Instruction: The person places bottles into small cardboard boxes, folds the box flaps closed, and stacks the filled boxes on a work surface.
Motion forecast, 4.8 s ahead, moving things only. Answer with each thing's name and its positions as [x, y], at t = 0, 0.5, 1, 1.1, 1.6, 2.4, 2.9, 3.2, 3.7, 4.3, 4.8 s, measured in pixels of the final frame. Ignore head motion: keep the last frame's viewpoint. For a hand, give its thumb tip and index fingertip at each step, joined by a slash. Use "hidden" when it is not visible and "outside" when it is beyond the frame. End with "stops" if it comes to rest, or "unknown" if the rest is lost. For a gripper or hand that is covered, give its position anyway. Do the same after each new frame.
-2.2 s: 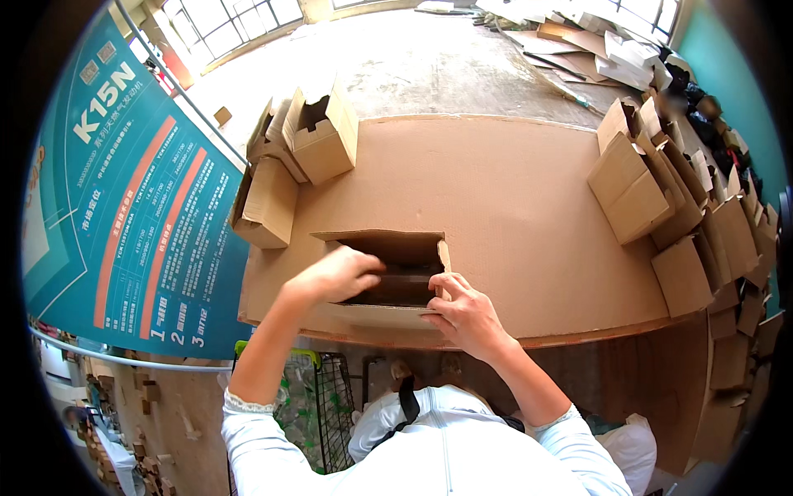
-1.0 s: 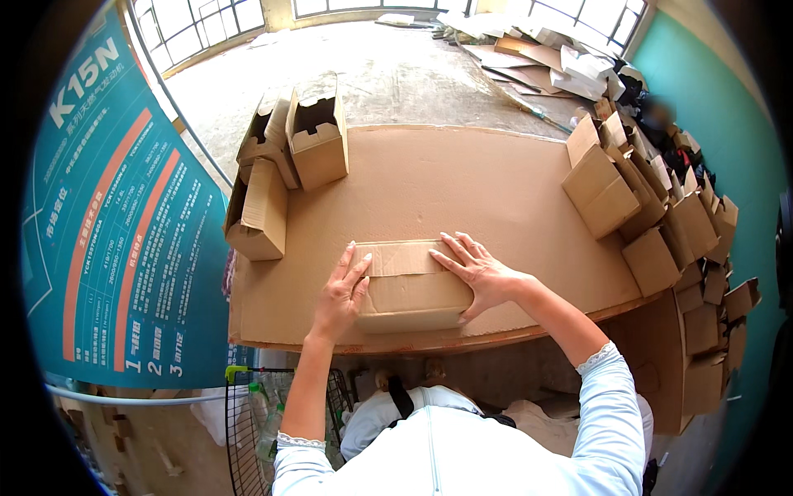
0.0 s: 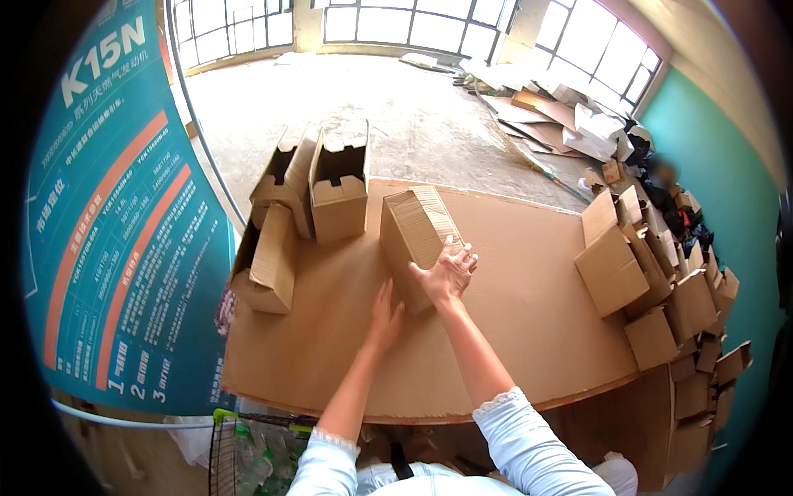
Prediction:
small brown cardboard box: [421, 246] [395, 184] [388, 181] [393, 188] stops
small brown cardboard box: [615, 270] [615, 270] [615, 270] [615, 270] [612, 271] [513, 323] [405, 399] [414, 397] [417, 396] [428, 404] [431, 400]
clear bottle with green cap: hidden hidden hidden hidden hidden hidden hidden hidden [276, 495] [439, 394] [419, 372]
left hand: [398, 306]/[386, 279] [366, 361]/[359, 337] [359, 355]/[352, 332] [356, 354]/[350, 331] [339, 346]/[335, 324] [336, 416]/[333, 406] [306, 493]/[287, 488] [318, 489]/[296, 479] [278, 492]/[263, 485] [437, 432]/[426, 382] [415, 368]/[415, 367]
right hand: [410, 267]/[453, 237] [367, 188]/[413, 175] [394, 198]/[419, 189] [420, 249]/[438, 227] [622, 281]/[636, 262] [534, 348]/[545, 340] [466, 425]/[474, 420] [474, 429]/[476, 427] [470, 429]/[477, 426] [477, 431]/[486, 428] [472, 434]/[477, 431]

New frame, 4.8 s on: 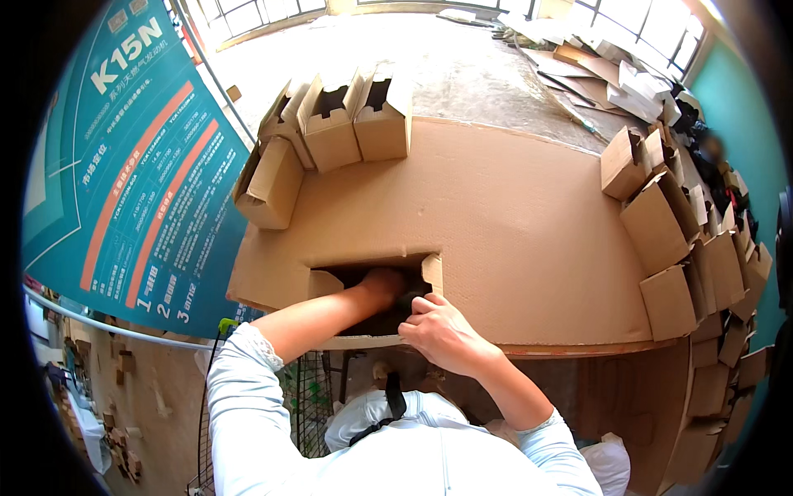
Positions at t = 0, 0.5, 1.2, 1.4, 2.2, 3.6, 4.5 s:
clear bottle with green cap: [404, 293] [383, 290] [383, 290] [383, 290] [383, 290] hidden hidden
clear bottle with green cap: hidden hidden hidden [303, 369] [204, 339] [380, 285] hidden
left hand: [399, 286]/[401, 287] [257, 278]/[267, 278] [325, 386]/[322, 384] [307, 366]/[312, 370] [226, 369]/[228, 313] [330, 320]/[314, 285] [355, 349]/[342, 315]
right hand: [413, 345]/[416, 342] [422, 328]/[428, 323] [431, 327]/[429, 318] [426, 326]/[428, 318] [417, 328]/[421, 323] [422, 306]/[437, 268] [427, 331]/[404, 263]

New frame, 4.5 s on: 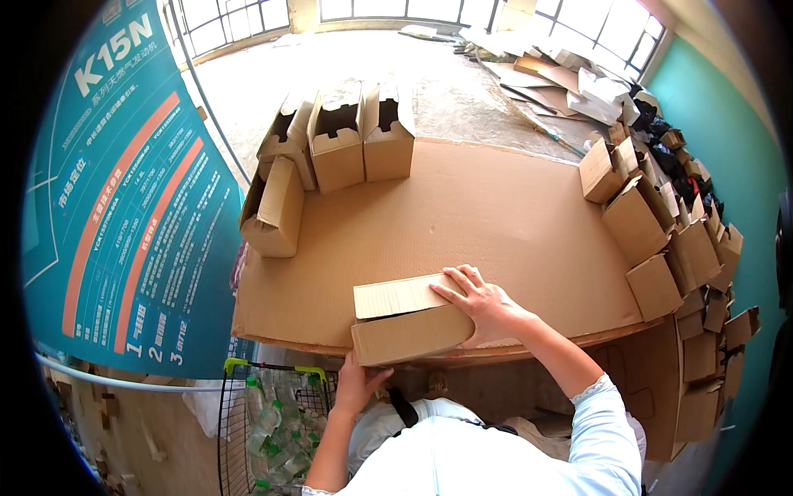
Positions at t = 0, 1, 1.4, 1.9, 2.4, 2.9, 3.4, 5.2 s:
small brown cardboard box: [409, 319] [439, 141] stops
small narrow cardboard box: [655, 285] [655, 285] [655, 285] [655, 285] [655, 285] [641, 285] [472, 283] [413, 304]
left hand: [387, 372]/[367, 341] [379, 304]/[373, 280] [378, 306]/[374, 284] [371, 297]/[369, 275] [355, 293]/[355, 271] [356, 305]/[353, 282] [341, 351]/[333, 333] [266, 437]/[258, 439]
right hand: [464, 342]/[436, 282] [417, 150]/[453, 136] [411, 132]/[445, 122] [417, 266]/[427, 231] [652, 284]/[664, 266] [631, 301]/[633, 298] [502, 308]/[500, 305] [447, 331]/[448, 323]

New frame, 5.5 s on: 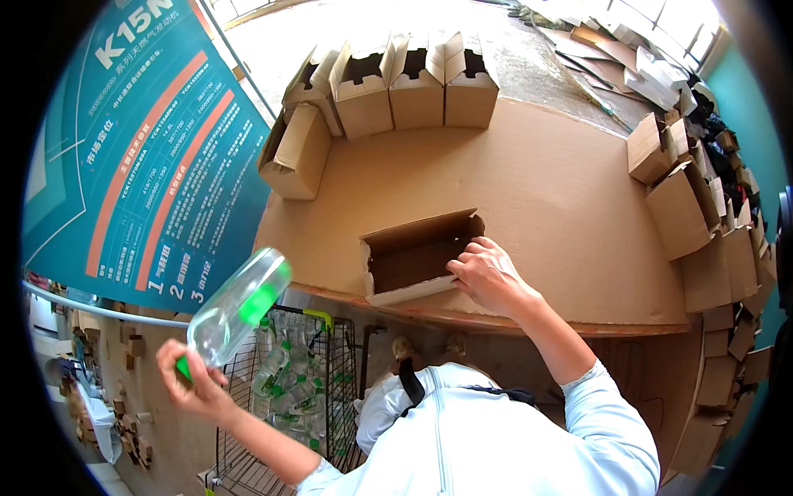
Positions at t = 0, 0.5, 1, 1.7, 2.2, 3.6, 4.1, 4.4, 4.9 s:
small narrow cardboard box: [421, 255] [427, 253] [421, 248] [422, 249] [420, 254] [344, 157] [340, 153] [338, 149] [335, 155]
clear bottle with green cap: [235, 310] [425, 252] [422, 257] hidden hidden hidden hidden hidden hidden
left hand: [189, 349]/[187, 348] [411, 237]/[401, 237] [391, 263]/[387, 267] [388, 269]/[362, 231] [387, 262]/[380, 248] [343, 276]/[334, 255] [343, 276]/[334, 254] [340, 276]/[332, 253] [323, 267]/[311, 254]
right hand: [457, 283]/[458, 275] [454, 286]/[455, 285] [455, 278]/[460, 279] [459, 262]/[464, 226] [454, 285]/[428, 231] [322, 173]/[358, 135] [316, 164]/[352, 134] [316, 177]/[354, 147] [610, 217]/[623, 202]

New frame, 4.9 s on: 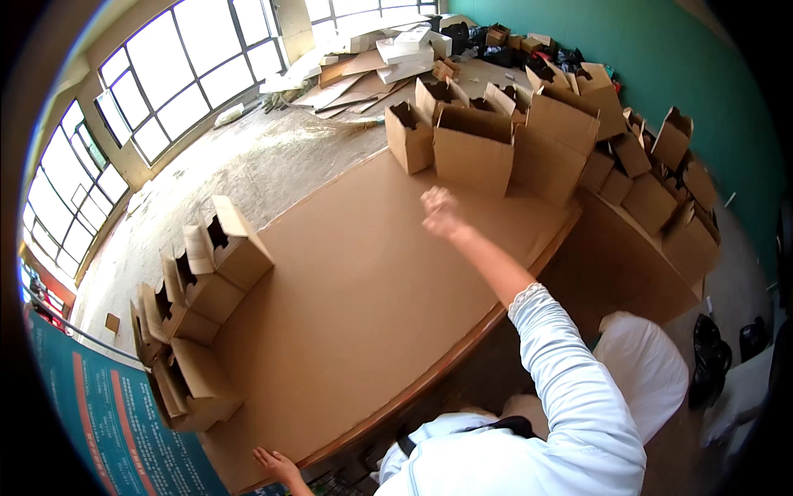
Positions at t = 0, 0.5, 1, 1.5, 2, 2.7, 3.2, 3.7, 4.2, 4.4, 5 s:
wide brown cardboard box: [473, 151] [468, 153] [284, 382] [259, 443] [272, 438] [274, 429] [265, 418] [261, 427] stops
clear bottle with green cap: hidden hidden hidden outside outside [275, 408] [315, 391] [298, 400] stops
left hand: [273, 451]/[258, 448] [302, 445]/[284, 437] [303, 491]/[290, 489] outside outside [286, 438]/[253, 402] [289, 406]/[292, 397] outside outside outside [362, 487]/[341, 493]
right hand: [425, 224]/[427, 200] [468, 176]/[467, 172] [347, 366]/[353, 358] [333, 423]/[327, 418] [346, 425]/[352, 419] [340, 428]/[338, 419] [329, 423]/[327, 420] [329, 422]/[330, 416] [326, 417]/[331, 411] [333, 414]/[334, 410] [332, 409]/[330, 407]

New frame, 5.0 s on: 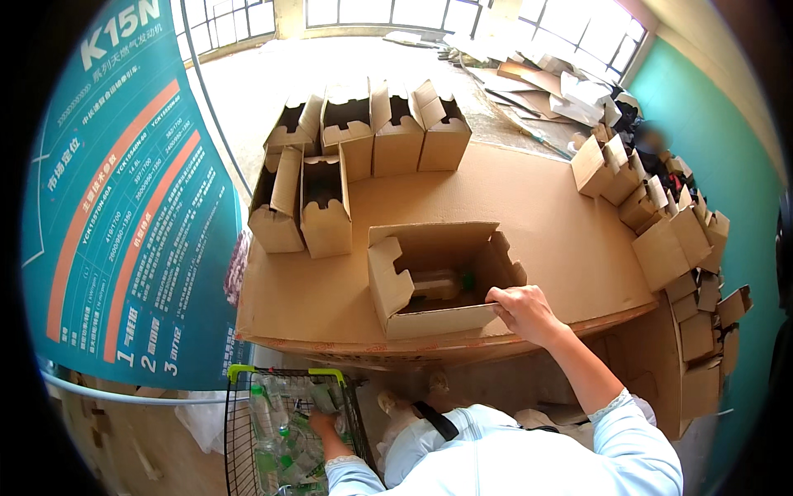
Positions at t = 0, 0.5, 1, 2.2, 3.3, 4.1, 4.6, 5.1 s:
wide brown cardboard box: [442, 279] [440, 278] [437, 275] [432, 281] [418, 292] [500, 173] [475, 139] [473, 139]
clear bottle with green cap: [321, 399] [278, 429] [427, 232] hidden hidden hidden hidden hidden
left hand: [342, 413]/[311, 407] [298, 431]/[281, 431] [463, 270]/[430, 217] [390, 302]/[369, 281] [399, 341]/[379, 316] [484, 243]/[480, 219] [455, 301]/[453, 280] [447, 301]/[447, 280]
right hand: [494, 304]/[495, 301] [493, 312]/[493, 306] [489, 318]/[484, 311] [482, 289]/[490, 256] [479, 319]/[450, 259] [487, 181]/[512, 162] [457, 136]/[483, 126] [587, 163]/[590, 157]

